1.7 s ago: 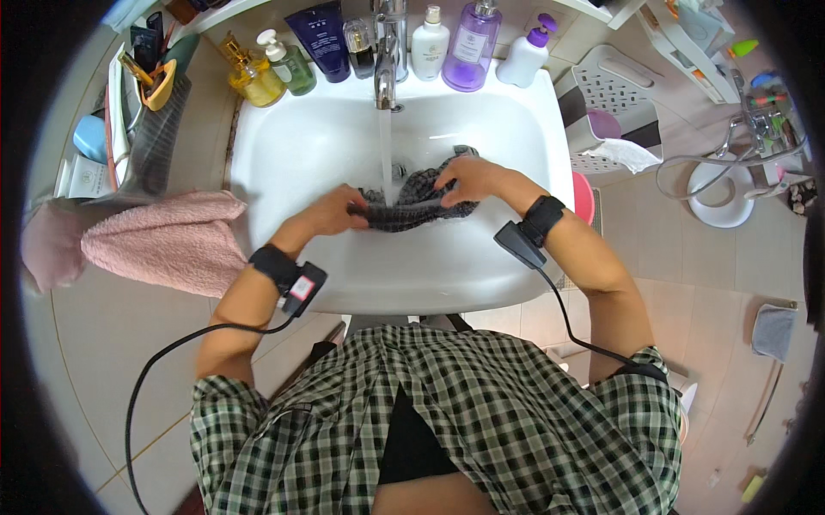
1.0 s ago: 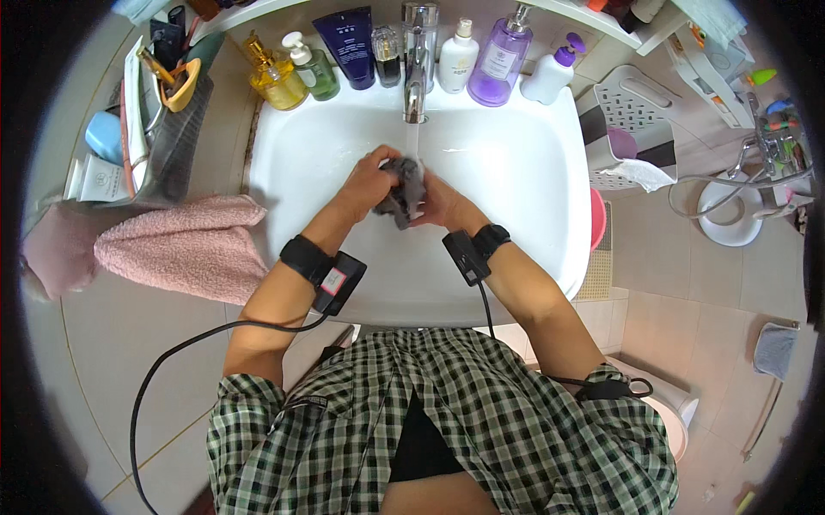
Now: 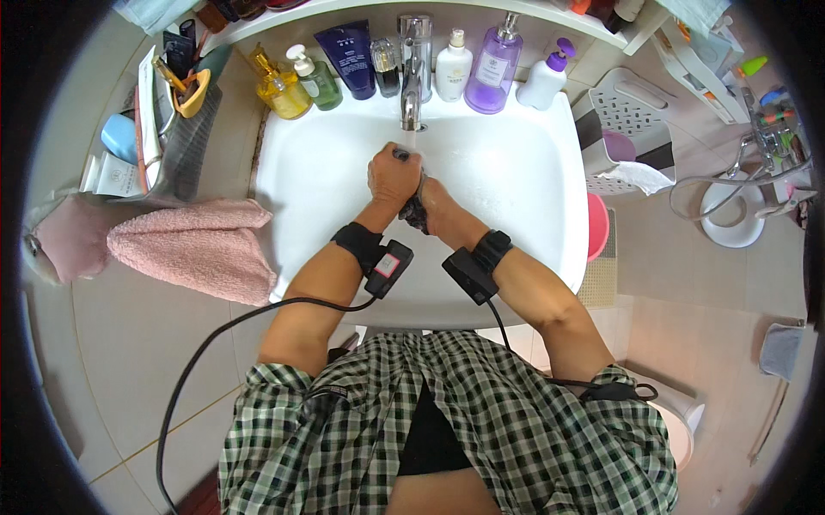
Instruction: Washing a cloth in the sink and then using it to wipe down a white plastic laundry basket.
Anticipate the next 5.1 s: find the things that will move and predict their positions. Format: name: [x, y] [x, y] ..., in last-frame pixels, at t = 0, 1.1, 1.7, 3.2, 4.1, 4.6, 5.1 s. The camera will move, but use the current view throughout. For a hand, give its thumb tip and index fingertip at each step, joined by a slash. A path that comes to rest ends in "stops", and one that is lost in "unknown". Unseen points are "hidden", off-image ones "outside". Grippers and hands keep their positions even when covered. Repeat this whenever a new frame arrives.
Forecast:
dark gray checked cloth: [411, 200] [414, 189] [413, 184] [434, 187] [432, 225] [439, 197] [426, 205]
left hand: [416, 157]/[407, 156] [421, 167]/[407, 170] [409, 146]/[412, 145] [385, 211]/[372, 178] [388, 255]/[392, 238] [380, 185]/[375, 169] [406, 93]/[414, 60]
right hand: [403, 171]/[398, 183] [414, 168]/[398, 181] [424, 154]/[398, 165] [482, 110]/[461, 116] [476, 227]/[462, 196] [435, 195]/[435, 177] [440, 215]/[430, 195]

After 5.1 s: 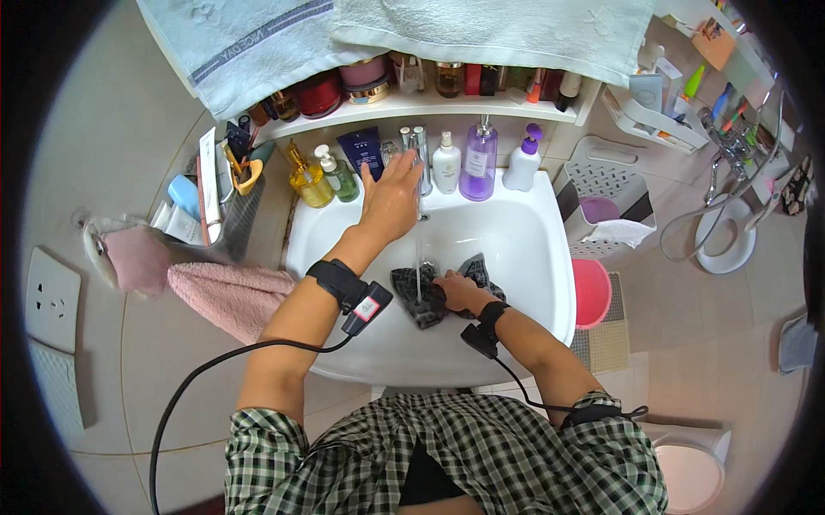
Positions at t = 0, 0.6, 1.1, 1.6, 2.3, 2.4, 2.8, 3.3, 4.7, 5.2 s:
dark gray checked cloth: [436, 291] [438, 282] [452, 286] [455, 311] [444, 272] [451, 268] [446, 290] [452, 306] [483, 277] [643, 400]
chrome faucet lever: [415, 144] [420, 165] stops
left hand: [413, 194]/[418, 166] [401, 259]/[450, 268] [427, 264]/[451, 276] [428, 308]/[477, 294] [461, 300]/[451, 291] [466, 295]/[455, 283] [445, 307]/[460, 317] [435, 322]/[473, 311] [488, 297]/[473, 280] [417, 268]/[431, 260]
right hand: [448, 300]/[439, 282] [468, 292]/[431, 275] [449, 249]/[440, 239] [444, 273]/[436, 271] [426, 249]/[416, 239] [440, 237]/[433, 231] [488, 226]/[443, 241] [452, 279]/[414, 253] [486, 240]/[483, 231] [663, 369]/[659, 371]

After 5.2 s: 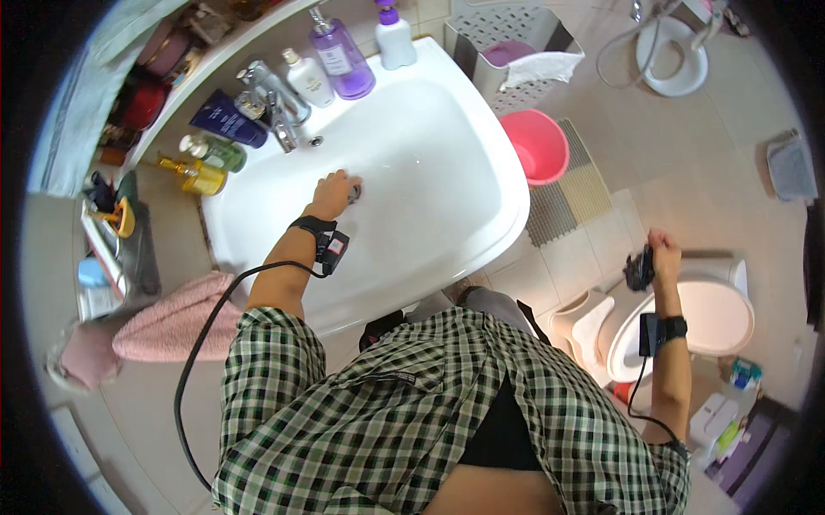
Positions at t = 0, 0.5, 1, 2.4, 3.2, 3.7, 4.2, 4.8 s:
dark gray checked cloth: [639, 269] [598, 317] [621, 363] hidden [565, 326] [570, 326] [598, 319] [609, 323]
left hand: [348, 193]/[360, 179] [367, 170]/[375, 163] [383, 129]/[385, 102] [541, 401]/[538, 389] [562, 399]/[557, 395] [563, 398]/[561, 394] [561, 404]/[569, 395] [554, 316]/[561, 301]
right hand: [652, 231]/[649, 233] [628, 292]/[625, 288] [646, 338]/[645, 334] unknown

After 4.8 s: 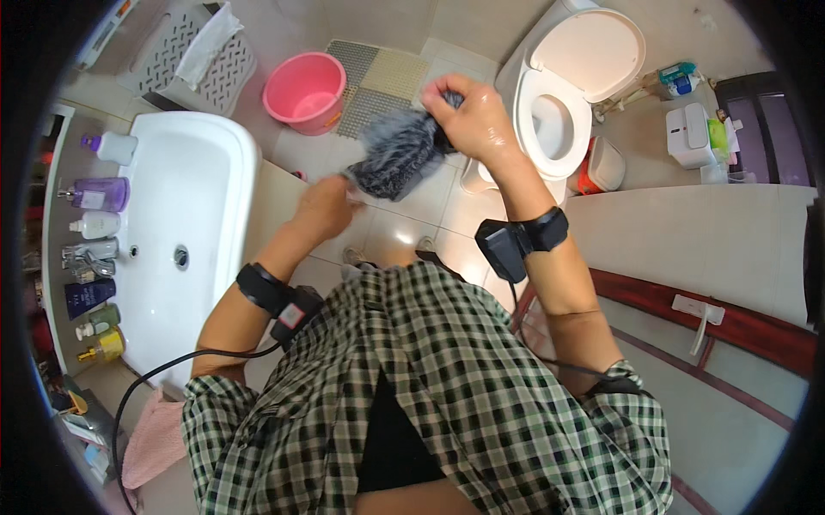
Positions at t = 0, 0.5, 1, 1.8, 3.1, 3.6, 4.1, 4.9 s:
dark gray checked cloth: [401, 152] [353, 152] [399, 175] [374, 202] [381, 187] [381, 188] [385, 196] [389, 196]
left hand: [361, 205]/[354, 187] [364, 146]/[353, 124] [405, 183]/[391, 164] [417, 198]/[414, 185] [401, 189]/[394, 176] [403, 186]/[395, 172] [405, 194]/[397, 183] [406, 195]/[401, 185]
right hand: [426, 101]/[431, 99] [419, 167]/[436, 147] [424, 257]/[422, 257] [413, 270]/[408, 275] [420, 283]/[404, 266] [427, 255]/[425, 266] [420, 311]/[408, 288] [415, 309]/[409, 288]

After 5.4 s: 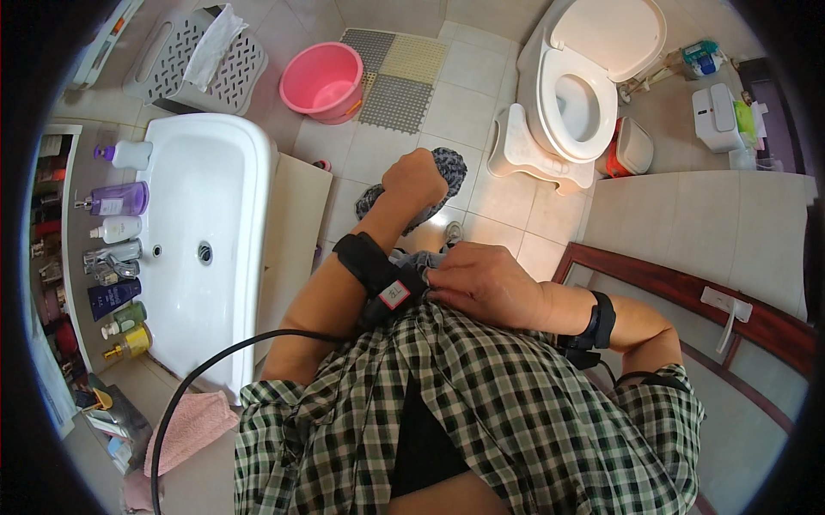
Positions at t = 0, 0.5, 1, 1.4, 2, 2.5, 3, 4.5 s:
dark gray checked cloth: [415, 185] [410, 171] [403, 167] [380, 153] [141, 88] [346, 148] [547, 65] outside
left hand: [428, 183]/[423, 175] [433, 170]/[426, 157] [436, 164]/[429, 149] [402, 152]/[394, 138] [144, 142]/[103, 88] [357, 127]/[352, 123] [567, 41]/[513, 24] outside
right hand: [440, 298]/[431, 278] [431, 284]/[423, 262] [437, 287]/[452, 280] [417, 276]/[422, 264] [506, 204]/[506, 188] [514, 103]/[516, 104] [577, 34]/[537, 28] outside

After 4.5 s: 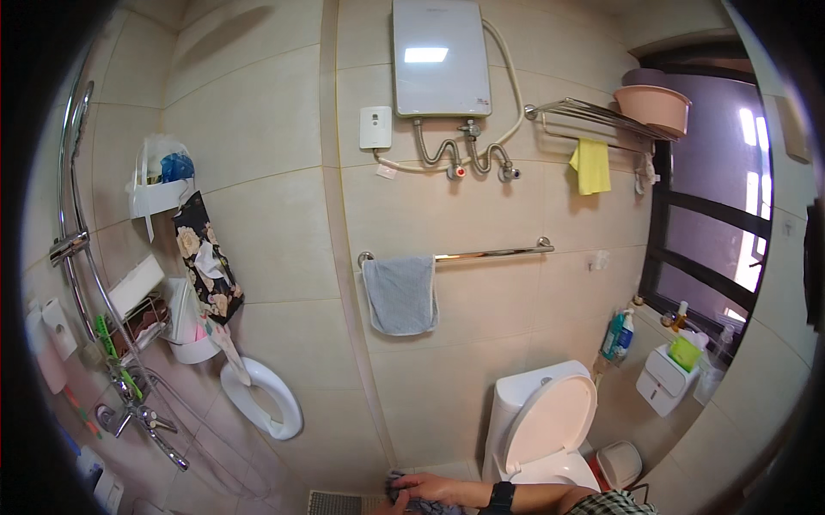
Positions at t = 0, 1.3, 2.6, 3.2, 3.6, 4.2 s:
dark gray checked cloth: [415, 497] [418, 405] [399, 361] [386, 373] [378, 387] [378, 389]
left hand: [398, 494]/[407, 495] [420, 371]/[430, 386] [336, 346]/[345, 350] [333, 375]/[328, 370] [322, 367]/[311, 375] [351, 385]/[361, 390]
right hand: [401, 491]/[393, 484] [442, 435]/[420, 416] [455, 331]/[455, 337] [445, 344]/[444, 340] [430, 345]/[436, 353] [372, 365]/[369, 366]

